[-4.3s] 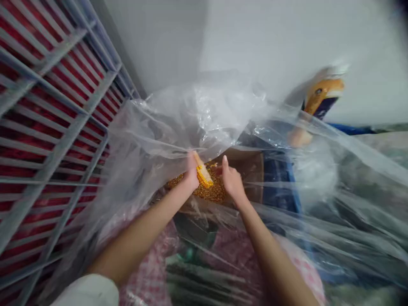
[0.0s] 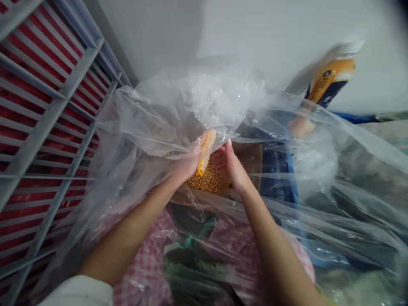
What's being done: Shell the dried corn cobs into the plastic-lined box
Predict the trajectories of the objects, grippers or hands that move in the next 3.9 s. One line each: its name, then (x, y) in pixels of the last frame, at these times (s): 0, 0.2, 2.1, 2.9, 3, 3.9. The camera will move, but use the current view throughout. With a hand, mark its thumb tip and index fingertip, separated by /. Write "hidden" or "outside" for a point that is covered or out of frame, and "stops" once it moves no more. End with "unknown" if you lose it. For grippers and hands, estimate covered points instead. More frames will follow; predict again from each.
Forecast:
partly shelled yellow corn cob: hidden (216, 155) (218, 163) (219, 162) (221, 159) (220, 162)
right hand: (230, 141)/(210, 149) (218, 148)/(210, 159) (228, 145)/(221, 158) (244, 139)/(226, 157) (239, 139)/(226, 160) (230, 144)/(219, 163)

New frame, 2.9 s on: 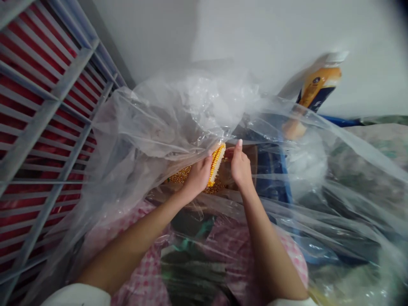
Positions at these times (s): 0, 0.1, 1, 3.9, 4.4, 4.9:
partly shelled yellow corn cob: (216, 164) (218, 160) (217, 163) (207, 152) (203, 154) (210, 156)
left hand: (210, 152)/(216, 154) (212, 156)/(217, 161) (213, 161)/(212, 167) unknown
right hand: (239, 141)/(223, 159) (235, 141)/(223, 162) (226, 146)/(216, 165) (206, 159)/(210, 171) (225, 149)/(219, 162) (226, 148)/(221, 167)

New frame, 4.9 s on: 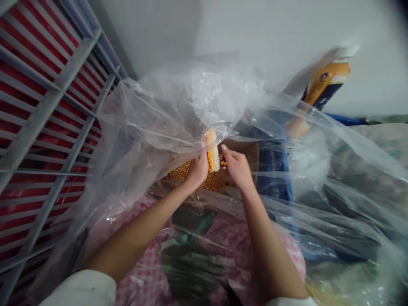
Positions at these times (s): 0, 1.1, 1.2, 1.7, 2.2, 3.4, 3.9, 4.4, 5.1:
partly shelled yellow corn cob: (212, 151) (214, 147) (213, 147) (224, 153) (223, 162) (224, 169) (223, 157) (221, 157) (221, 163)
left hand: (204, 142)/(210, 142) (209, 148)/(214, 148) (210, 148)/(215, 148) (218, 155)/(218, 156) (214, 154)/(221, 161) (221, 156)/(224, 170) (220, 157)/(219, 160) (224, 159)/(218, 153) (218, 160)/(221, 168)
right hand: (229, 144)/(223, 163) (220, 148)/(214, 162) (216, 150)/(212, 166) (242, 139)/(231, 146) (237, 140)/(225, 155) (234, 140)/(232, 161) (239, 141)/(232, 156) (233, 142)/(225, 154) (231, 144)/(225, 164)

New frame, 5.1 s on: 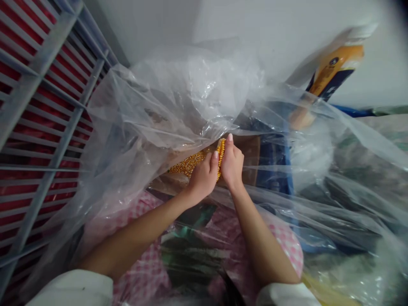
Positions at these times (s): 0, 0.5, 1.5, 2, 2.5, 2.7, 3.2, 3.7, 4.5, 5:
partly shelled yellow corn cob: (221, 156) (211, 150) (210, 151) (208, 158) (211, 149) (219, 161) (213, 153) (218, 163) (215, 154) (214, 156)
left hand: (217, 153)/(220, 162) (205, 140)/(215, 145) (205, 142)/(215, 144) (200, 145)/(211, 150) (205, 133)/(209, 129) (220, 150)/(216, 162) (213, 141)/(213, 131) (218, 155)/(215, 162) (216, 152)/(217, 159) (211, 154)/(217, 158)
right hand: (230, 136)/(224, 158) (241, 135)/(228, 142) (217, 150)/(210, 164) (216, 151)/(210, 168) (238, 143)/(236, 146) (232, 138)/(217, 145) (255, 141)/(250, 143) (223, 142)/(214, 152) (222, 142)/(211, 159) (218, 145)/(209, 160)

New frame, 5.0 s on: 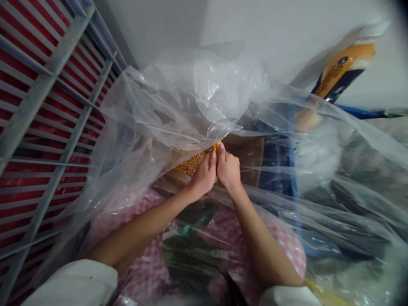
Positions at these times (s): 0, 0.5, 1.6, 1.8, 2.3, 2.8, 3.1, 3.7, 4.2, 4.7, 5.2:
partly shelled yellow corn cob: (217, 156) (221, 154) (230, 151) (227, 156) (230, 157) (229, 159) (227, 159) (227, 155) (230, 159) (244, 157) (237, 161)
left hand: (214, 154)/(220, 158) (218, 155)/(221, 160) (225, 156)/(223, 160) (225, 160)/(224, 167) (223, 156)/(223, 164) (223, 156)/(225, 166) (221, 152)/(225, 166) (229, 157)/(220, 163) (230, 163)/(226, 172) (231, 155)/(237, 176) (233, 163)/(235, 164)
right hand: (221, 146)/(212, 160) (225, 142)/(219, 162) (238, 134)/(228, 154) (233, 136)/(228, 157) (249, 131)/(234, 153) (241, 136)/(236, 157) (240, 136)/(234, 154) (242, 136)/(232, 152) (242, 134)/(233, 149) (271, 129)/(236, 137) (250, 135)/(223, 141)

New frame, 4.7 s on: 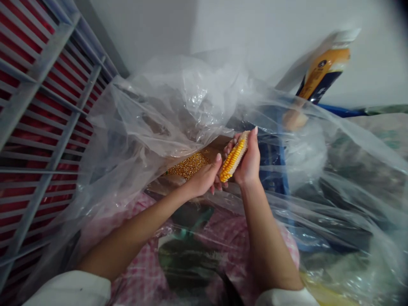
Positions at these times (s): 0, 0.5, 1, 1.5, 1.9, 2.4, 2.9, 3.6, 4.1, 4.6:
partly shelled yellow corn cob: (234, 157) (228, 162) (227, 164) (238, 164) (236, 161) (235, 160) (237, 159) (240, 159) (242, 158) (245, 158)
left hand: (221, 156)/(229, 176) (223, 164)/(227, 164) (219, 161)/(224, 177) (214, 154)/(213, 160) (230, 167)/(222, 180) (218, 157)/(219, 174) (235, 172)/(227, 174) (231, 179)/(231, 169) (232, 171)/(229, 176) (228, 165)/(232, 171)
right hand: (257, 129)/(226, 139) (238, 136)/(214, 143) (239, 136)/(214, 145) (258, 132)/(243, 151) (256, 133)/(242, 148) (257, 134)/(244, 148) (262, 137)/(247, 148) unknown

